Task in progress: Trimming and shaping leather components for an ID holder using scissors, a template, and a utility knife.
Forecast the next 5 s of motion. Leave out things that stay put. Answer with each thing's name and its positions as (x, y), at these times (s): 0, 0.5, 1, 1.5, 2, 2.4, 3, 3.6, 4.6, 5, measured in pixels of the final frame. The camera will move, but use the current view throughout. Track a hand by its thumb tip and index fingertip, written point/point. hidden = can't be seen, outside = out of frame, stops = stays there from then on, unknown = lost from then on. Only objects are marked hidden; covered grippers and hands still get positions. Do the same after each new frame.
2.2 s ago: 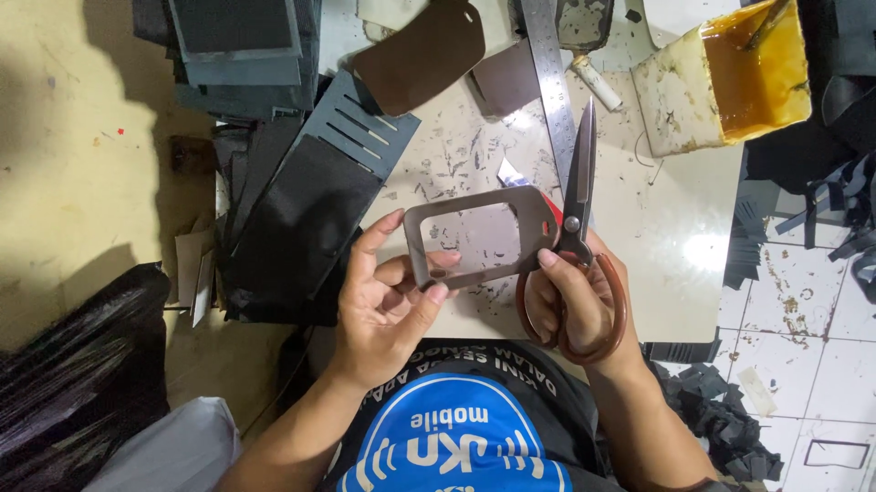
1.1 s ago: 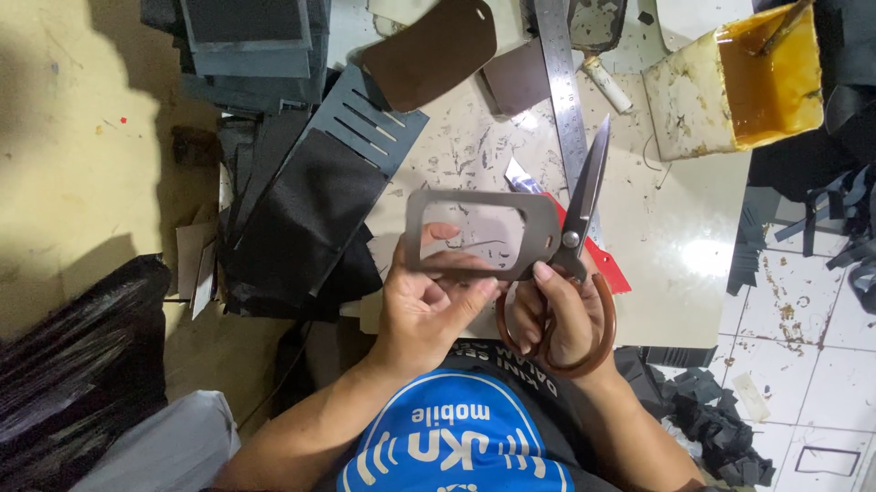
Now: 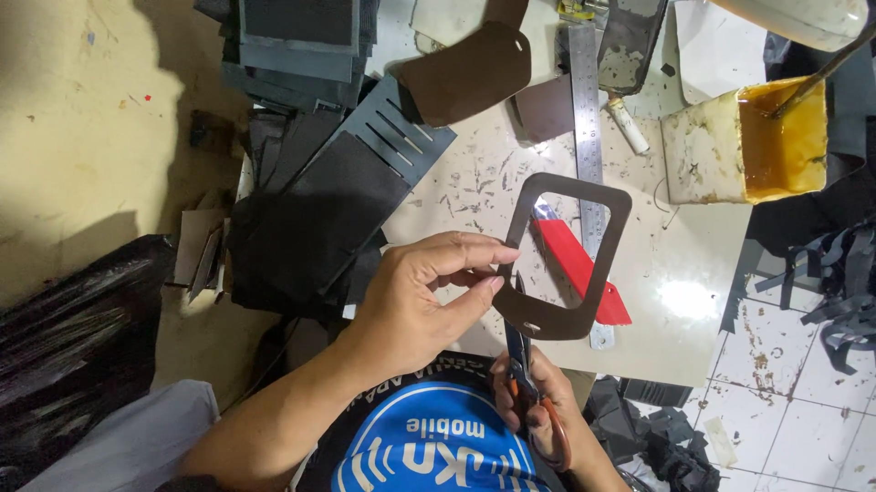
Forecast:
brown leather ID window frame: (563, 257) (558, 254) (557, 252) (556, 255) (559, 252) (559, 248) (557, 245) (552, 242) (564, 263) (560, 270)
brown-handled scissors: (523, 374) (520, 374) (519, 372) (518, 374) (515, 374) (514, 372) (514, 367) (519, 361) stops
left hand: (499, 283)/(519, 254) (501, 287)/(517, 257) (505, 288)/(518, 259) (502, 287)/(518, 262) (504, 285)/(520, 259) (505, 285)/(517, 258) (505, 287)/(516, 256) (508, 288)/(512, 249) (517, 305)/(521, 252) (514, 289)/(519, 242)
right hand: (536, 412)/(493, 376) (530, 405)/(493, 373) (522, 400)/(491, 370) (527, 406)/(489, 371) (520, 403)/(489, 370) (513, 401)/(487, 370) (526, 396)/(485, 363) (529, 396)/(488, 362) (527, 391)/(486, 353) (516, 390)/(487, 357)

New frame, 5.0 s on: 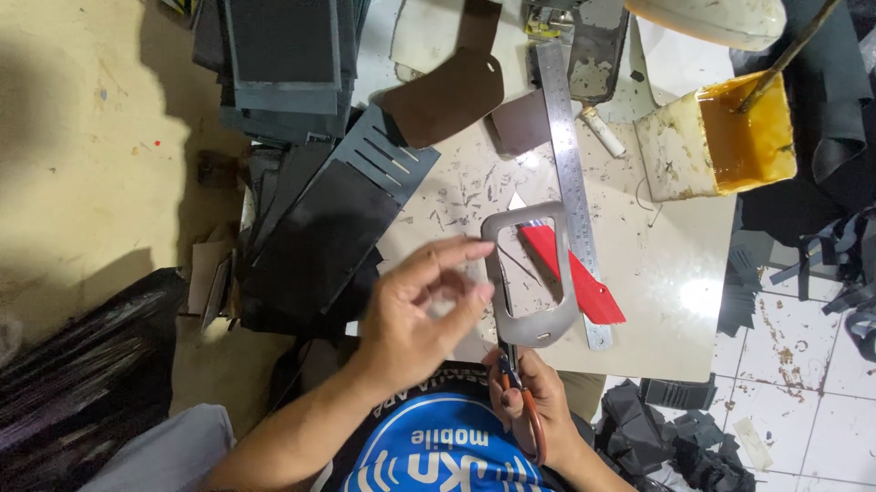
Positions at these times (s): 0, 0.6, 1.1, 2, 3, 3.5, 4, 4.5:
brown leather ID window frame: (530, 273) (541, 285) (541, 289) (551, 298) (550, 292) (551, 292) (558, 287) (569, 288)
left hand: (490, 294)/(490, 250) (492, 278)/(490, 262) (491, 261)/(504, 248) (496, 275)/(509, 258) (498, 281)/(511, 269) stops
right hand: (509, 393)/(484, 365) (513, 391)/(483, 365) (518, 405)/(484, 369) (518, 405)/(481, 371) (514, 403)/(489, 379) (518, 406)/(488, 377) (516, 403)/(492, 376) (531, 414)/(493, 381)

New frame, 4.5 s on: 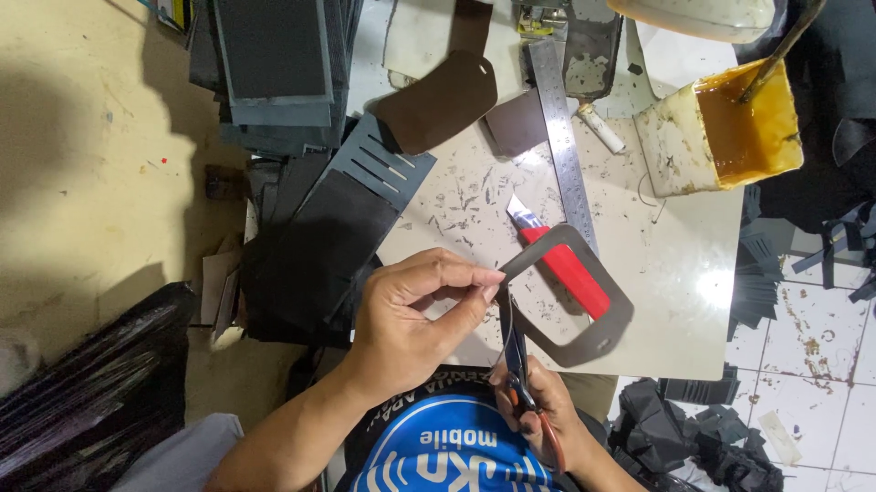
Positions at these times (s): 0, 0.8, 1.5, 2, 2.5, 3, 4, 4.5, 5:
brown leather ID window frame: (561, 294) (534, 286) (534, 300) (544, 300) (538, 294) (577, 281) (569, 256) (573, 263) (566, 267)
left hand: (492, 293)/(501, 277) (488, 288)/(486, 278) (485, 290)/(483, 282) (488, 286)/(485, 278) (494, 277)/(523, 262) (498, 284)/(510, 272) (501, 292)/(511, 277) (497, 294)/(504, 277) (497, 296)/(507, 284)
right hand: (530, 420)/(495, 386) (517, 409)/(495, 379) (515, 410)/(499, 377) (515, 406)/(499, 376) (518, 402)/(499, 372) (522, 409)/(493, 377) (521, 407)/(498, 378) (543, 410)/(503, 384) (535, 408)/(508, 385)

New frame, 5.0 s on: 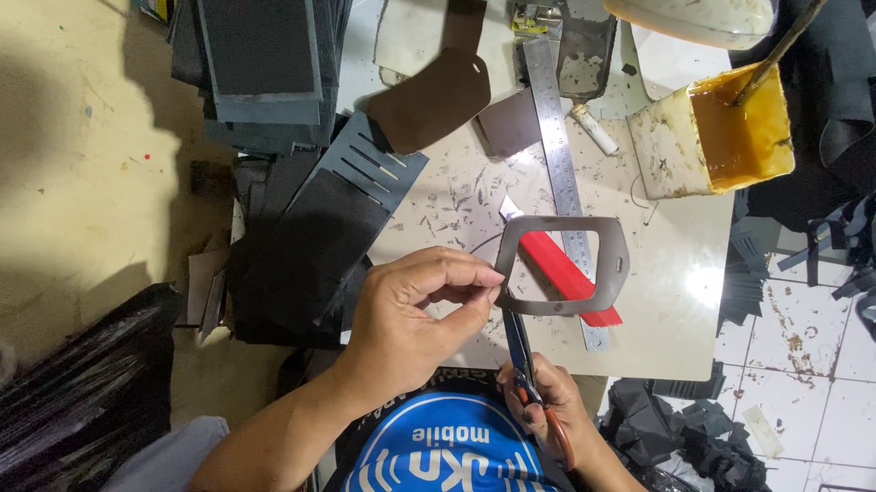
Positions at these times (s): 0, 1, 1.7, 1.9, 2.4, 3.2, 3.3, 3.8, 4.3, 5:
brown leather ID window frame: (561, 265) (473, 239) (445, 244) (442, 247) (442, 247) (449, 244) (450, 243) (442, 242) (457, 252) (485, 256)
brown-handled scissors: (524, 374) (529, 372) (535, 360) (537, 360) (538, 360) (536, 359) (536, 358) (533, 359) (536, 366) (532, 380)
left hand: (493, 295)/(502, 283) (456, 301)/(440, 292) (459, 303)/(441, 294) (448, 307)/(420, 283) (444, 306)/(413, 280) (478, 305)/(462, 271) (475, 303)/(459, 272) (442, 303)/(422, 280) (430, 289)/(406, 261) (447, 272)/(440, 235)
right hand: (529, 406)/(500, 383) (546, 375)/(500, 380) (549, 367)/(511, 371) (549, 369)/(514, 370) (549, 368)/(514, 369) (545, 366)/(513, 371) (545, 365)/(513, 371) (541, 368)/(512, 372) (541, 377)/(511, 377) (546, 404)/(508, 390)

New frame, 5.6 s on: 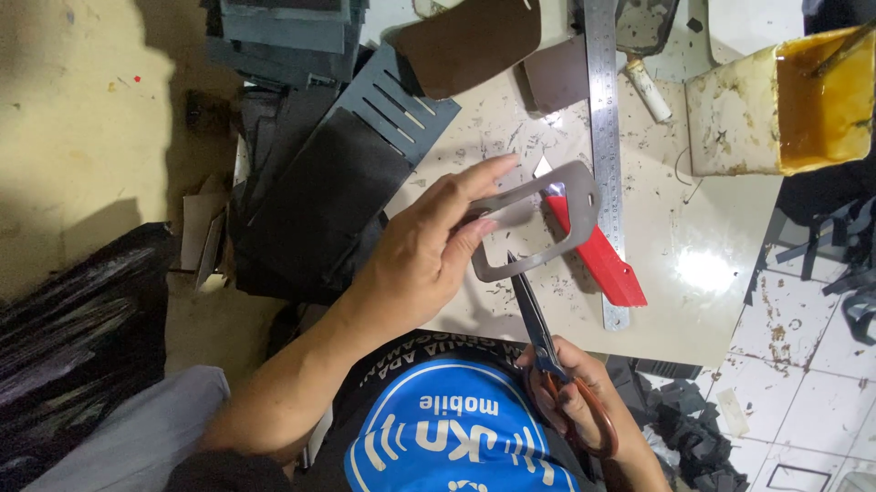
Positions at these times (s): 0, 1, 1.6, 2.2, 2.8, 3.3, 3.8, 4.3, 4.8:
brown leather ID window frame: (532, 220) (538, 293) (532, 302) (538, 297) (540, 296) (540, 298) (542, 299) (544, 301) (549, 298)
brown-handled scissors: (546, 355) (543, 365) (542, 376) stops
left hand: (489, 225)/(505, 162) (480, 277)/(560, 238) (476, 281)/(568, 238) (480, 280)/(568, 239) (480, 281)/(570, 240) (478, 285)/(572, 243) (483, 288)/(566, 240) (482, 291)/(572, 243) (491, 296)/(577, 241)
right hand: (564, 389)/(515, 365) (558, 411)/(519, 367) (550, 408)/(514, 365) (549, 401)/(514, 368) (547, 401)/(518, 364) (546, 400)/(518, 367) (551, 403)/(519, 364) stops

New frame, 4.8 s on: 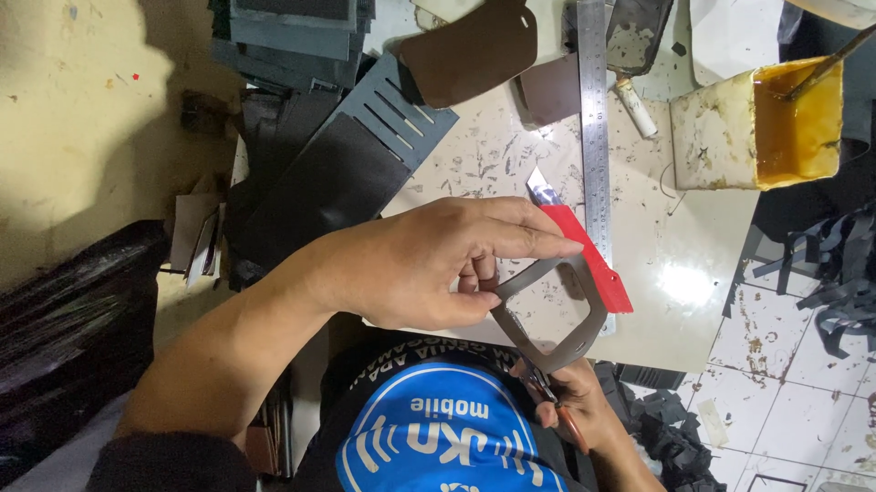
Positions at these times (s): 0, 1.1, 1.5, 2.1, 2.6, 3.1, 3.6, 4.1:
brown leather ID window frame: (549, 306) (559, 305) (559, 309) (564, 301) (573, 307) (577, 294) (586, 293) (592, 277)
left hand: (492, 303)/(576, 251) (499, 303)/(584, 247) (498, 303)/(582, 250) (507, 307)/(586, 246) (505, 306)/(590, 246) (517, 306)/(593, 238) (519, 306)/(596, 233) (522, 298)/(594, 221)

